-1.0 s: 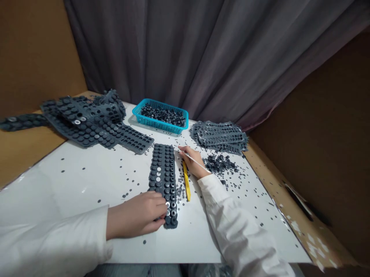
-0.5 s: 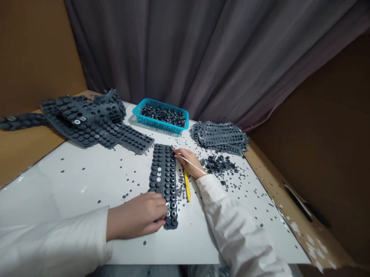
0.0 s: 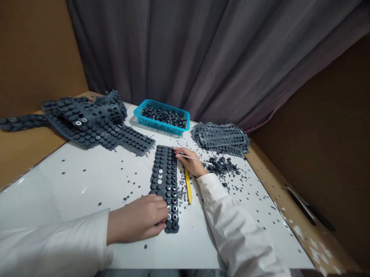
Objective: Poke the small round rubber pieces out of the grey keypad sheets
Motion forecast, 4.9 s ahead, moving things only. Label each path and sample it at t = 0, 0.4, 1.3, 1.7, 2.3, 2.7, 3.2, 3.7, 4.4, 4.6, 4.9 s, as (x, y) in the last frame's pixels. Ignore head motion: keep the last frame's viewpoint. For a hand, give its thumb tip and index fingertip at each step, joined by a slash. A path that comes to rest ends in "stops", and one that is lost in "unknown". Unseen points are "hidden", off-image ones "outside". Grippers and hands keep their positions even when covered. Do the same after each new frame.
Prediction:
thin white poking stick: (195, 159) (196, 159) (187, 154) (193, 160) (202, 168) (203, 166) (201, 236) (211, 270) (213, 269) (209, 275) (212, 276)
left hand: (162, 223)/(159, 226) (162, 222)/(159, 226) (162, 222)/(159, 225) (163, 222)/(159, 226) (162, 222)/(159, 225) (163, 224)/(158, 228) (161, 223)/(161, 212) (162, 229)/(161, 226) (162, 226)/(163, 222) stops
right hand: (177, 155)/(175, 155) (178, 154)/(176, 154) (178, 152)/(177, 151) (179, 151)/(177, 151) (182, 164)/(179, 163) (186, 158)/(183, 158) (177, 221)/(175, 222) (174, 249)/(176, 248) (177, 240)/(178, 243) (175, 250)/(176, 245) (175, 241)/(177, 244)

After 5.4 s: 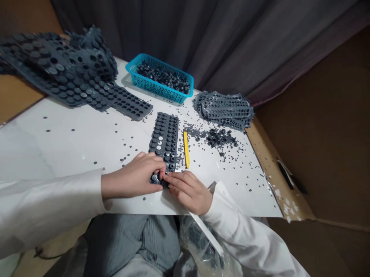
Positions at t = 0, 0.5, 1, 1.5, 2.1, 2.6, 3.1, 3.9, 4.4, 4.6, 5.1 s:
thin white poking stick: (201, 225) (202, 216) (201, 221) (194, 223) (199, 209) (205, 202) (201, 201) (200, 187) (200, 191) (194, 192) (198, 186)
left hand: (158, 183)/(161, 179) (157, 202)/(157, 195) (164, 219)/(166, 196) (162, 217)/(165, 195) (163, 218)/(167, 195) stops
right hand: (171, 191)/(170, 194) (174, 206)/(174, 201) (170, 207)/(168, 199) (168, 194)/(165, 191) (168, 197)/(169, 190) (174, 185)/(172, 180) (171, 190)/(169, 184) (178, 167)/(176, 167) (171, 178)/(169, 175) (172, 168)/(170, 168) (170, 173)/(170, 169)

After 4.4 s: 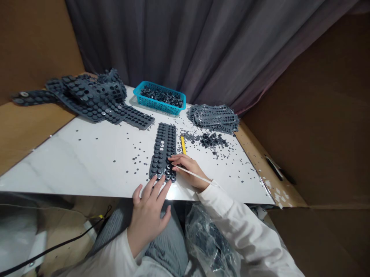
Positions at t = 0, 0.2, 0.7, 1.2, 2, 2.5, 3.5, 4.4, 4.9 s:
thin white poking stick: (197, 176) (192, 179) (195, 174) (192, 175) (193, 162) (193, 161) (192, 158) (190, 151) (190, 148)
right hand: (173, 168)/(172, 167) (174, 162)/(172, 163) (172, 165)/(172, 163) (174, 155)/(173, 156) (176, 148)/(175, 149) (171, 154)/(171, 153) (173, 146)/(173, 146) (175, 138)/(174, 138) (172, 143)/(172, 143)

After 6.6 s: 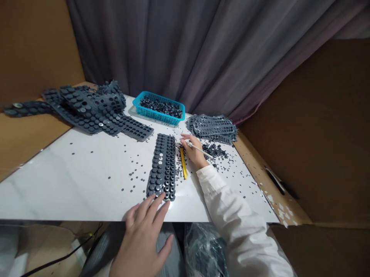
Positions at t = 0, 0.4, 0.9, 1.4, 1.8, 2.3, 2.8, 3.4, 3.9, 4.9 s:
thin white poking stick: (198, 148) (201, 148) (195, 152) (195, 153) (196, 154) (195, 156) (200, 153) (200, 153) (203, 170) (200, 180)
left hand: (163, 226)/(171, 203) (166, 147)/(165, 147) (168, 151)/(167, 151) (168, 150)/(167, 152) (168, 151)/(167, 152) (168, 150)/(167, 152) (167, 153)/(166, 153) (170, 166)/(170, 167) (164, 176)/(169, 174) (165, 176)/(167, 175)
right hand: (182, 140)/(182, 141) (180, 143)/(181, 144) (175, 152)/(177, 153) (176, 152)/(177, 152) (176, 152)/(176, 153) (176, 151)/(176, 153) (181, 150)/(182, 152) (180, 151)/(182, 152) (177, 169)/(180, 169) (174, 179)/(175, 178)

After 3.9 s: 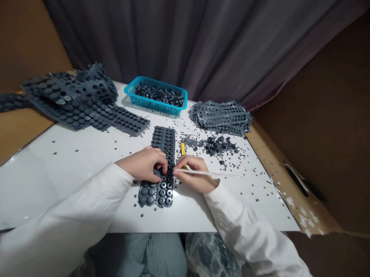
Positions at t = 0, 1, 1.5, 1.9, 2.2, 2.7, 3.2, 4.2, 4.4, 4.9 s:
thin white poking stick: (205, 173) (201, 186) (202, 187) (204, 185) (203, 185) (202, 189) (201, 188) (202, 194) stops
left hand: (159, 177)/(164, 175) (161, 177)/(163, 176) (160, 178)/(163, 176) (161, 177)/(162, 177) (163, 176)/(161, 177) (162, 176)/(161, 178) (161, 177)/(160, 178) (161, 185)/(160, 184) stops
right hand: (173, 171)/(176, 172) (169, 183)/(170, 182) (169, 183)/(171, 183) (172, 181)/(174, 181) (171, 181)/(173, 181) (169, 182)/(171, 182) (174, 178)/(174, 178) (168, 193)/(170, 192) stops

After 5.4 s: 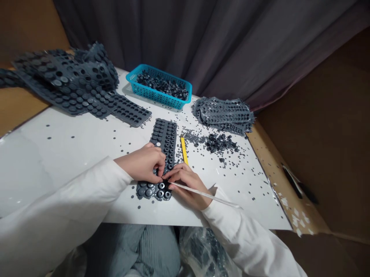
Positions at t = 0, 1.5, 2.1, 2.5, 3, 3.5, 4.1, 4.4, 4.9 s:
thin white poking stick: (202, 194) (204, 191) (204, 193) (206, 191) (206, 191) (206, 193) (211, 182) (205, 151) (191, 144)
left hand: (160, 179)/(158, 178) (160, 178)/(159, 177) (161, 179)/(159, 178) (160, 178)/(159, 179) (161, 177)/(160, 179) (161, 176)/(160, 178) (162, 176)/(160, 177) (161, 151)/(162, 147) (160, 153)/(167, 143)
right hand: (170, 187)/(170, 186) (168, 187)/(170, 185) (169, 186)/(169, 186) (171, 184)/(170, 184) (170, 183)/(171, 184) (170, 182)/(169, 183) (177, 172)/(176, 173) (184, 146)/(184, 147) (170, 137)/(171, 137)

